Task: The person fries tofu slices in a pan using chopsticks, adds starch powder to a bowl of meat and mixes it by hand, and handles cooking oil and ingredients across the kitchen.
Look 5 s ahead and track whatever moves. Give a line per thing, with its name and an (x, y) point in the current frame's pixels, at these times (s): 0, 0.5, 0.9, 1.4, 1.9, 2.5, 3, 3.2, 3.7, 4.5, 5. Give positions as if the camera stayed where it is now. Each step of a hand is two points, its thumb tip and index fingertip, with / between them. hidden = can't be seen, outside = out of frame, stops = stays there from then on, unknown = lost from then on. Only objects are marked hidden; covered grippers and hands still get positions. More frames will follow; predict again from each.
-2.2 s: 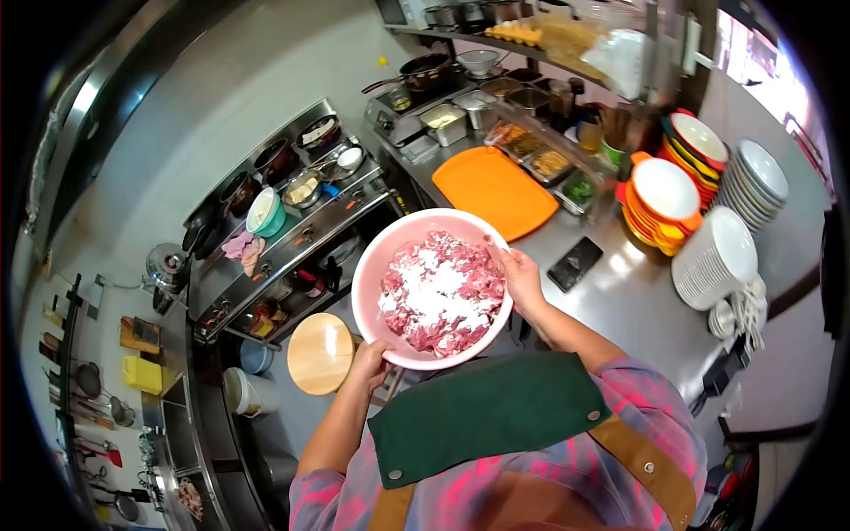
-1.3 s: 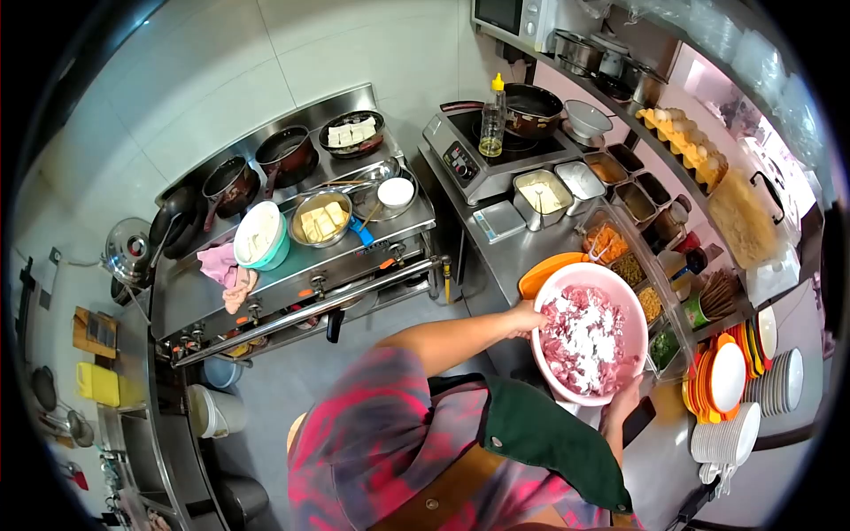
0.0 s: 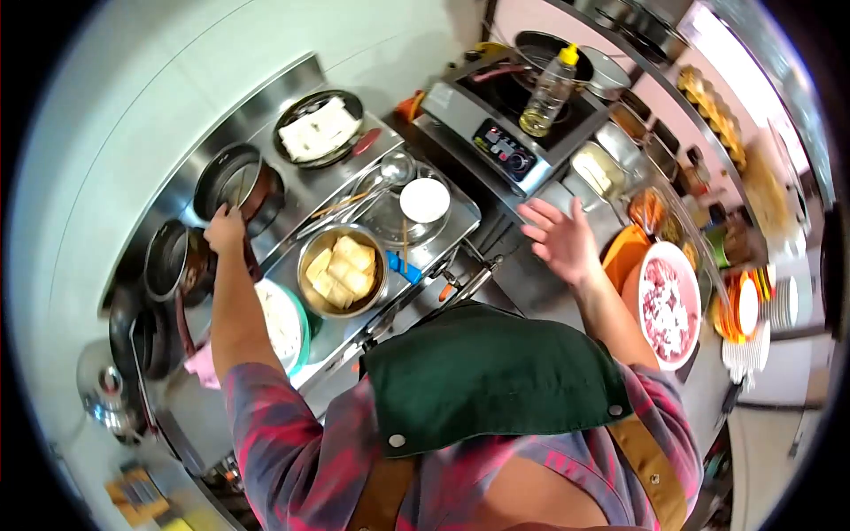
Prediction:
pair of wooden chopsticks: (239, 190) (220, 189) (280, 140) (259, 127) (278, 110) (292, 120) (290, 128) (302, 119) (300, 121) (258, 146) (268, 133)
left hand: (236, 206)/(226, 206) (209, 189)/(208, 191) (297, 199)/(287, 173) (316, 325)/(308, 314) (314, 329)/(305, 318) (317, 331)/(308, 317) (318, 330)/(310, 317) (318, 330)/(311, 317) (319, 329)/(310, 315) (317, 326)/(310, 313) (321, 322)/(313, 309)
right hand: (580, 197)/(532, 203) (451, 186)/(452, 200) (290, 175)/(294, 171) (257, 134)/(261, 135) (269, 112)/(279, 110) (285, 113)/(291, 118) (283, 119)/(290, 122) (300, 106)/(303, 111) (310, 105)/(308, 110) (263, 149)/(266, 149) (264, 134)/(267, 134)

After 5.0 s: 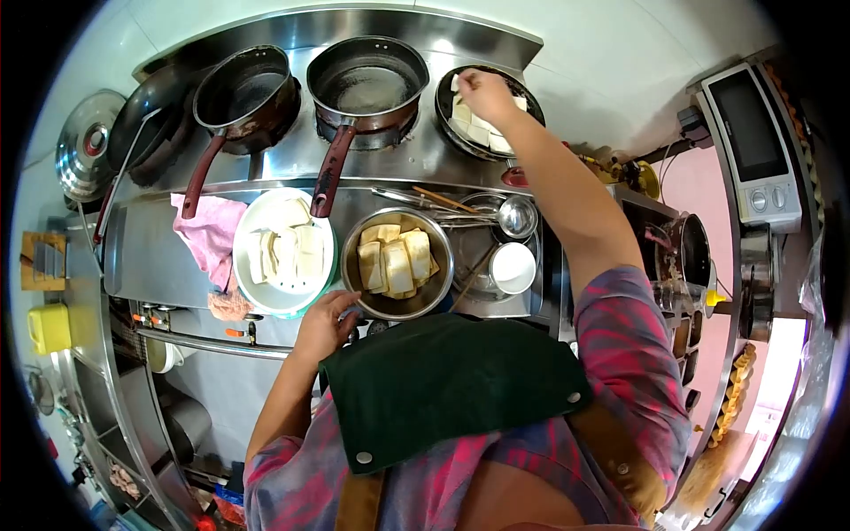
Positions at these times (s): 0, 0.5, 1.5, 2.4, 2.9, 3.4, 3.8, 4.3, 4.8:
pair of wooden chopsticks: (462, 82) (488, 69) hidden (485, 89) (437, 100) (515, 93) (498, 96) (485, 101) (431, 91)
left hand: (355, 315)/(357, 297) (345, 316)/(348, 298) (378, 294)/(383, 280) (346, 315)/(351, 299) (351, 312)/(357, 295) (347, 309)/(354, 293) (344, 311)/(349, 294) (348, 314)/(353, 299) (362, 324)/(369, 307)
right hand: (459, 81)/(460, 81) (480, 71)/(487, 78) (489, 99)/(489, 98) (488, 79)/(487, 82) (433, 109)/(439, 105) (516, 82)/(515, 84) (498, 93)/(498, 96) (489, 97)/(486, 100) (416, 85)/(415, 89)

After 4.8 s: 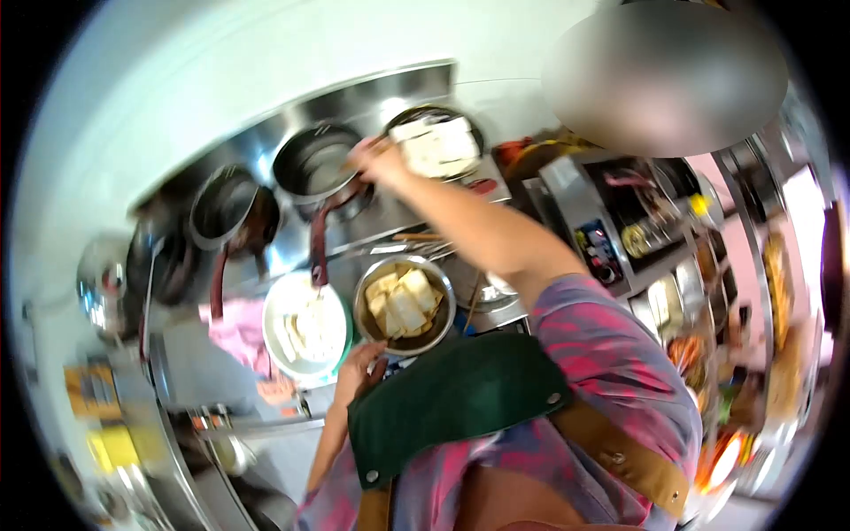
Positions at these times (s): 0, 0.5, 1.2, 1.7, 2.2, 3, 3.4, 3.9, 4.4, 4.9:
pair of wooden chopsticks: (365, 154) (507, 268) hidden hidden hidden hidden hidden hidden hidden hidden
oil dispenser with blue flip lid: hidden hidden (737, 375) (741, 376) (717, 397) (216, 403) (228, 371) stops
left hand: (382, 362)/(383, 346) (436, 375)/(444, 358) (467, 386)/(473, 374) (419, 431)/(416, 423) (322, 520)/(318, 517) outside outside (223, 432)/(228, 431) (216, 396)/(220, 389) (236, 424)/(241, 426)
right hand: (351, 155)/(354, 157) (524, 258)/(533, 229) (734, 377)/(729, 380) (748, 374)/(739, 374) (749, 410)/(737, 400) (222, 381)/(230, 386) (240, 348)/(242, 347) (298, 452)/(303, 446) (335, 524)/(343, 525) (352, 520)/(357, 519)

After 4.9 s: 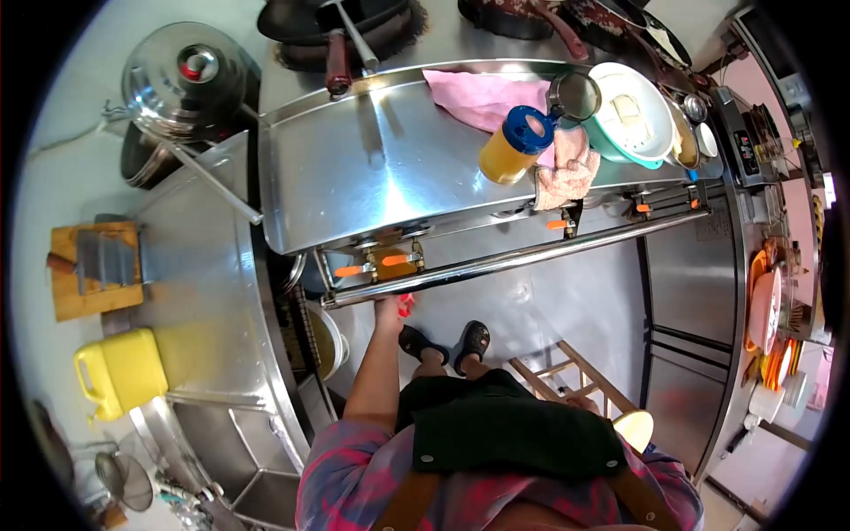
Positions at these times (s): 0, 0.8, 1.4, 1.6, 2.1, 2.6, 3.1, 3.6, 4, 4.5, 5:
large cooking oil jug with red handle: (390, 265) (493, 497) (438, 226) (431, 207) (470, 220) (460, 210) (466, 207) (489, 177) (525, 170) (559, 215) (668, 267)
small red bottle cap: hidden hidden hidden hidden hidden hidden hidden hidden (671, 170) (794, 198) hidden
left hand: (396, 284)/(403, 286) (375, 521)/(398, 487) (360, 59)/(391, 64) (319, 114)/(316, 89) (385, 225)/(362, 204) (375, 214)/(357, 202) (377, 212)/(361, 203) (406, 199)/(376, 168) (486, 120)/(436, 126) (777, 149)/(758, 149) (810, 202)/(789, 189)
right hand: (568, 403)/(568, 401) (528, 473)/(501, 435) (390, 138)/(402, 98) (369, 122)/(399, 77) (401, 134)/(378, 96) (384, 132)/(367, 83) (415, 111)/(406, 88) (686, 110)/(694, 65) (579, 175)/(588, 161) (555, 219)/(509, 225) (671, 311)/(646, 283)

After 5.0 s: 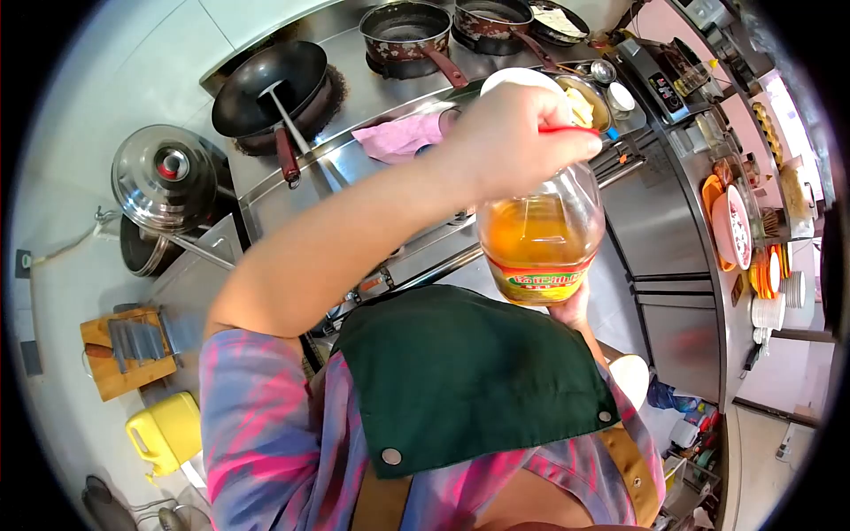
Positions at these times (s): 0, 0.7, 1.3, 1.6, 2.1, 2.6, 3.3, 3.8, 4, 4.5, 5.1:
left hand: (590, 149)/(569, 151) (511, 211)/(491, 177) (499, 200)/(482, 162) (496, 196)/(479, 158) stops
right hand: (588, 261)/(560, 246) (594, 286)/(578, 277) (602, 269)/(592, 261) (606, 266)/(599, 260) (610, 259)/(606, 252) (612, 256)/(608, 249) (617, 256)/(613, 251) (623, 259)/(616, 251) stops

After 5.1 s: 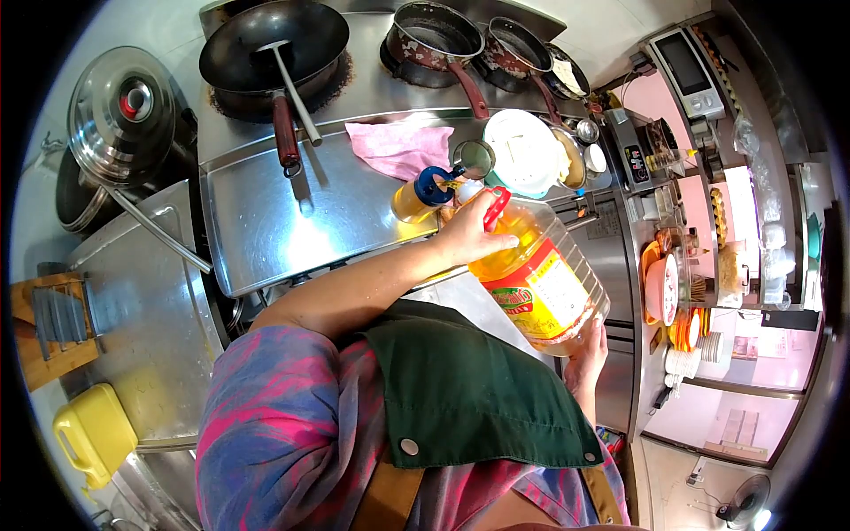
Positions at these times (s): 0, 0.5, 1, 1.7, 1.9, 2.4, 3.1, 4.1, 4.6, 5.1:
large cooking oil jug with red handle: (535, 273) (534, 273) (532, 274) (508, 289) (498, 306) (444, 288) (392, 269) (379, 296) (380, 286) (384, 283)
small red bottle cap: hidden hidden hidden (498, 213) (490, 204) (480, 193) (550, 204) (319, 260) (327, 245) (342, 249)
left hand: (514, 243)/(503, 204) (515, 244)/(503, 204) (514, 243)/(502, 204) (584, 273)/(571, 259) (581, 296)/(571, 285) (423, 225)/(419, 223) (372, 297)/(368, 273) (374, 304)/(363, 297) stops
right hand: (596, 321)/(591, 313) (598, 321)/(592, 314) (592, 322)/(586, 314) (545, 315)/(507, 288) (524, 288)/(479, 269) (456, 186)/(456, 181) (499, 193)/(512, 183) (343, 256)/(319, 238) (355, 247)/(329, 233) (346, 245)/(344, 223)

